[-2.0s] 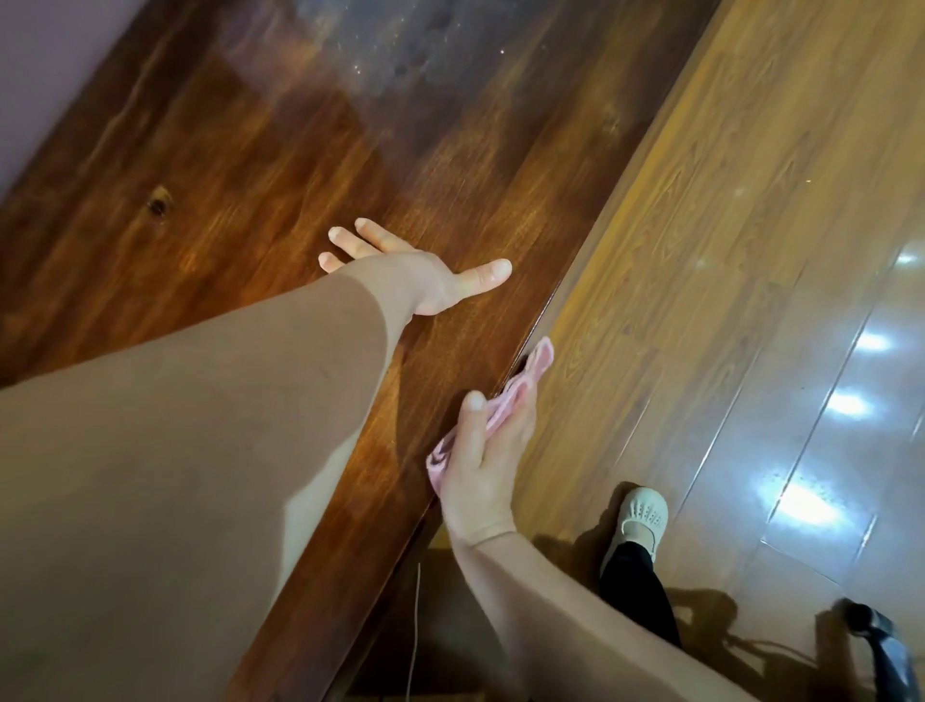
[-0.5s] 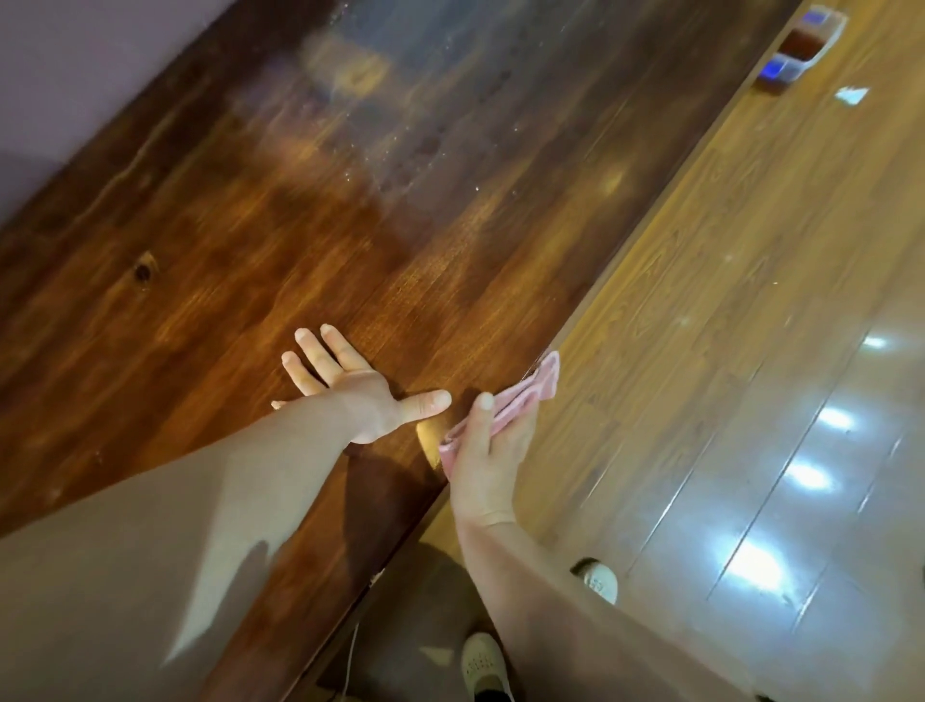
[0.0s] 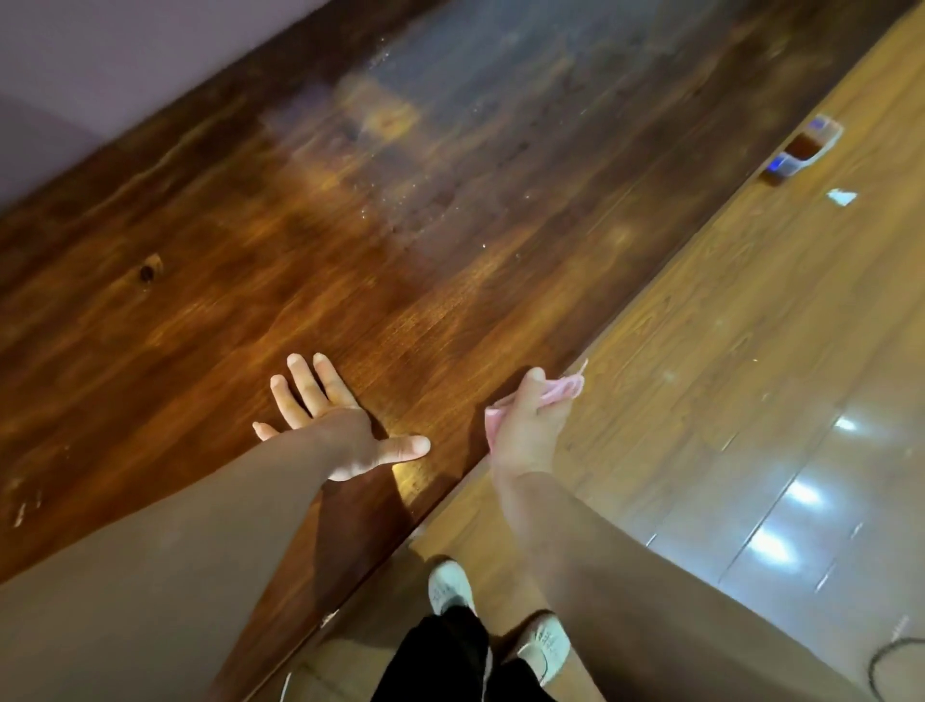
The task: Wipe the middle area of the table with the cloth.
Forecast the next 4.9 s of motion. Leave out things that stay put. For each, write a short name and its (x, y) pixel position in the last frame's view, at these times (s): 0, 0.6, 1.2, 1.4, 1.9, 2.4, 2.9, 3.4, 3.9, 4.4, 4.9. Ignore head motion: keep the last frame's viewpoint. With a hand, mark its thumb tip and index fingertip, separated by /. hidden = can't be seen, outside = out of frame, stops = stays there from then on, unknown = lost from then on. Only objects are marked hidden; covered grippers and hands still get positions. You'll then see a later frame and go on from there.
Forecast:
pink cloth: hidden (591, 338) (525, 285) (529, 268) (484, 297) (459, 320) (446, 269) (406, 257) (367, 234) (371, 234) (385, 228)
left hand: (441, 436)/(312, 357) (444, 440)/(316, 359) (440, 440)/(312, 361) (440, 440)/(313, 362) (442, 441)/(311, 360) (440, 442)/(306, 360) (438, 436)/(307, 363) (302, 249)/(282, 239) (290, 259)/(286, 243) (297, 253)/(275, 243) (304, 261)/(283, 244)

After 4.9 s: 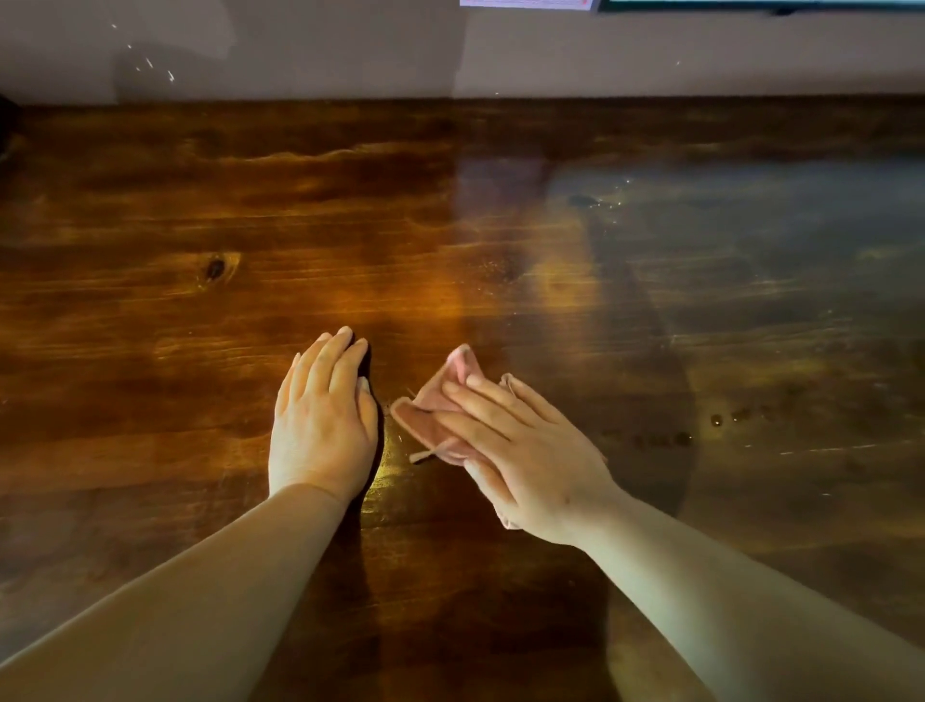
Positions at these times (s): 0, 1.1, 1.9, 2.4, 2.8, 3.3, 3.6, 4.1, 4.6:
pink cloth: (462, 412) (492, 268) (551, 253) (559, 204) (574, 179) (591, 148) (591, 131) (606, 114) (624, 117)
left hand: (357, 380)/(355, 342) (359, 379)/(356, 343) (429, 294)/(424, 268) (492, 269)/(473, 243) stops
right hand: (469, 451)/(443, 402) (474, 284)/(470, 243) (533, 271)/(534, 228) (542, 215)/(542, 177) (558, 191)/(559, 154) (575, 158)/(580, 128) (581, 143)/(576, 116) (591, 121)/(588, 95) (608, 126)/(610, 101)

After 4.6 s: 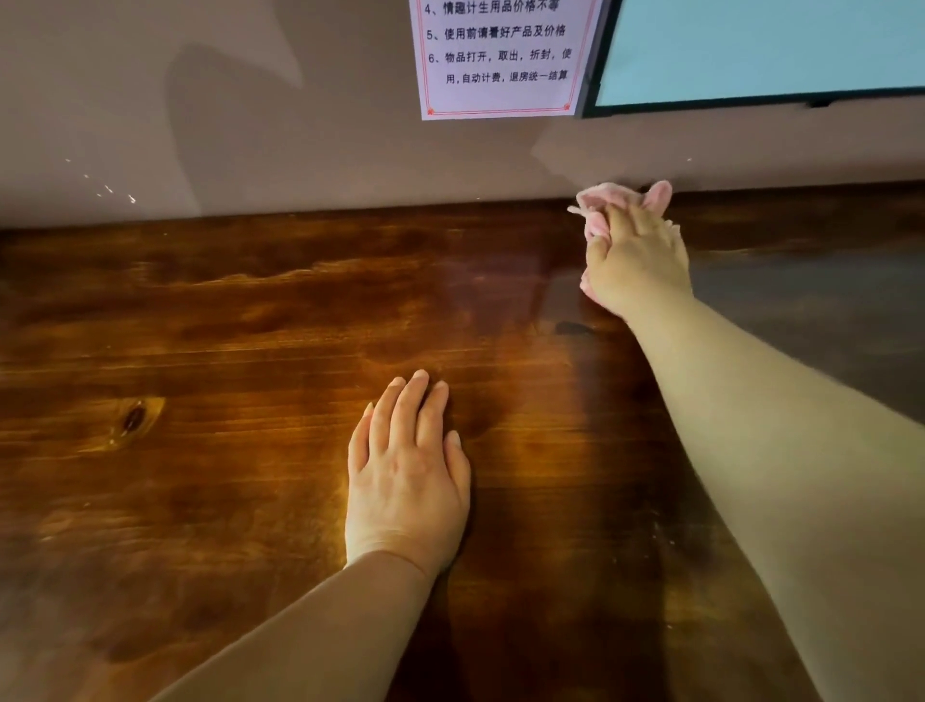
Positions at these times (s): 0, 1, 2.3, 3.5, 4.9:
pink cloth: (624, 223) (661, 236) (683, 262) (641, 411) (653, 493)
right hand: (604, 234)/(608, 203) (647, 243)/(645, 220) (669, 269)/(659, 239) (622, 430)/(620, 370) (632, 518)/(620, 449)

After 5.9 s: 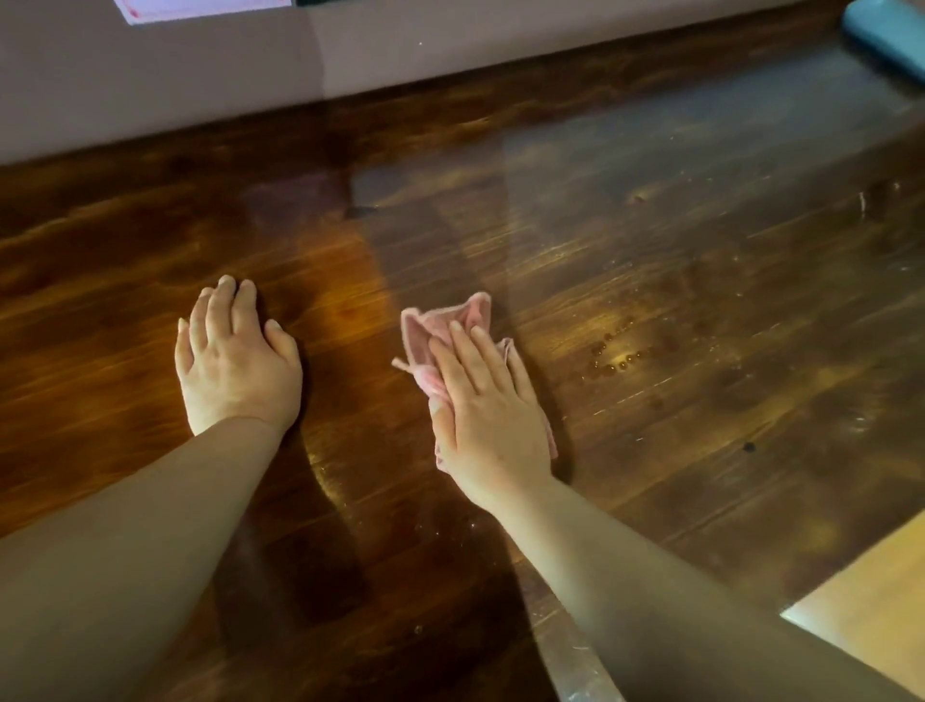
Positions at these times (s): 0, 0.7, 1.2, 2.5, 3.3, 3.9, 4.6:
pink cloth: (460, 362) (411, 374) (401, 427) (391, 439) (342, 573) (407, 552) (474, 610)
left hand: (264, 320)/(236, 282) (266, 317)/(236, 280) (266, 318)/(236, 281) (233, 390)/(211, 334) (260, 511)/(257, 465) (251, 519)/(253, 465) (252, 520)/(253, 466)
right hand: (438, 387)/(439, 334) (392, 382)/(383, 332) (387, 443)/(370, 376) (375, 444)/(369, 383) (312, 598)/(307, 516) (388, 555)/(397, 478) (462, 613)/(478, 541)

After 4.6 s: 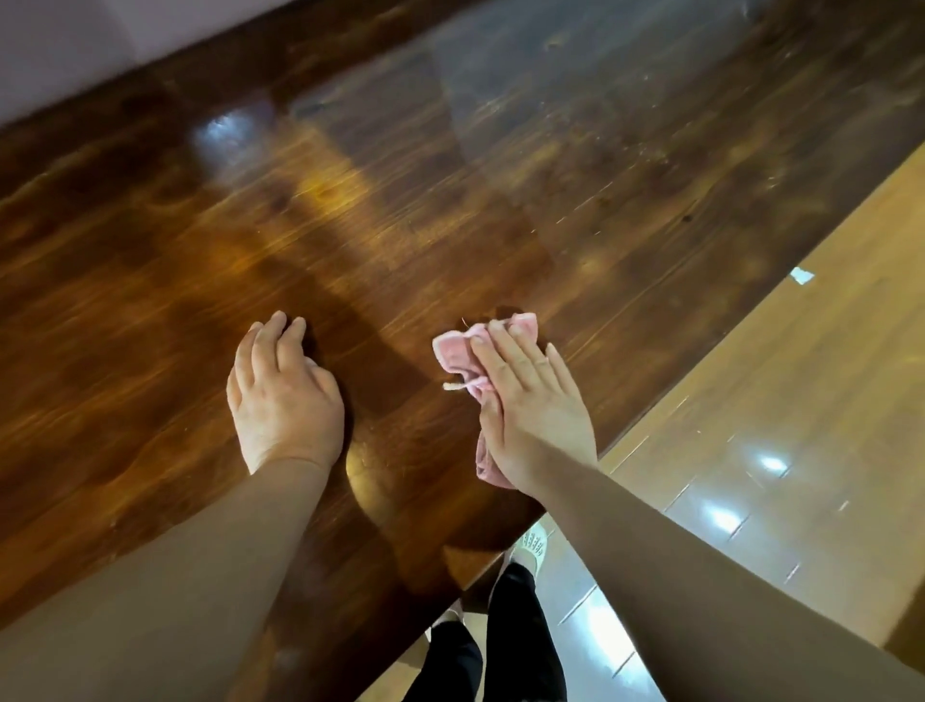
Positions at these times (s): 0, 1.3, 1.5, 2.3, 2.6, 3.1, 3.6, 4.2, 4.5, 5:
pink cloth: (499, 382) (597, 421) (560, 464) (592, 436) (632, 410) (653, 388) (627, 377) (592, 360) (571, 364) (601, 352)
left hand: (302, 358)/(288, 323) (465, 370)/(463, 334) (465, 371)/(463, 337) (465, 373)/(465, 336) (463, 373)/(462, 337) (465, 372)/(460, 337) (462, 376)/(459, 338) (466, 368)/(463, 336) stops
right hand: (489, 384)/(488, 334) (598, 406)/(658, 399) (595, 429)/(626, 424) (629, 403)/(639, 400) (661, 375)/(652, 370) (682, 359)/(686, 345) (611, 362)/(639, 330) (577, 349)/(581, 304) (562, 366)/(551, 321) (595, 361)/(568, 327)

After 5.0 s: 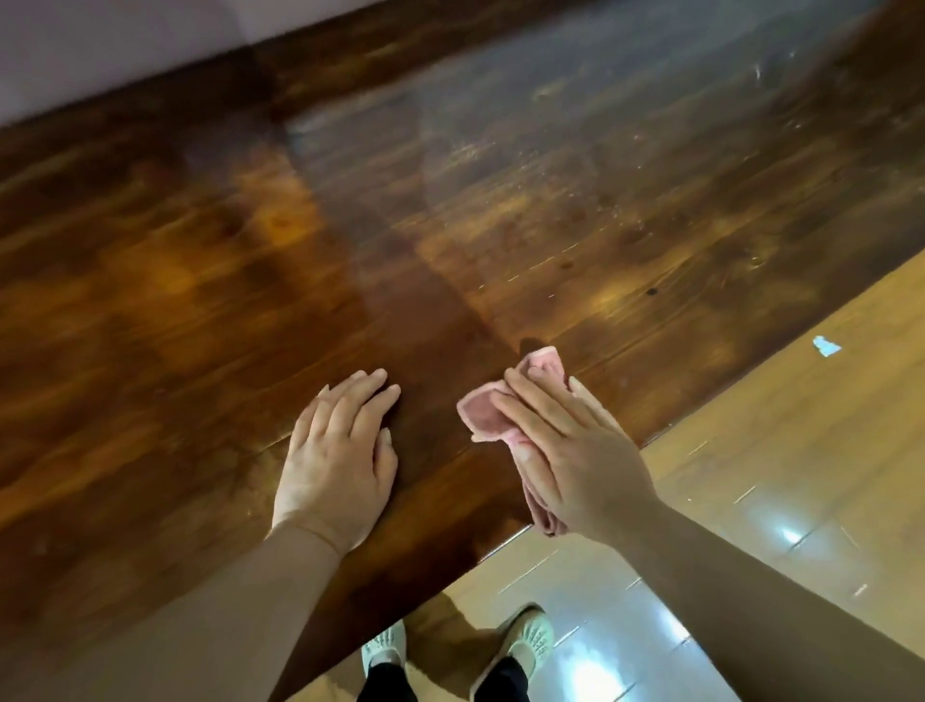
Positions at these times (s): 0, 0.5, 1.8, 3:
pink cloth: (529, 427) (553, 409) (495, 358) (481, 276)
left hand: (382, 428)/(388, 390) (385, 429)/(385, 384) (384, 430)/(383, 382) (366, 190)/(350, 168)
right hand: (518, 437)/(501, 393) (545, 415)/(515, 373) (481, 354)/(447, 323) (473, 270)/(450, 245)

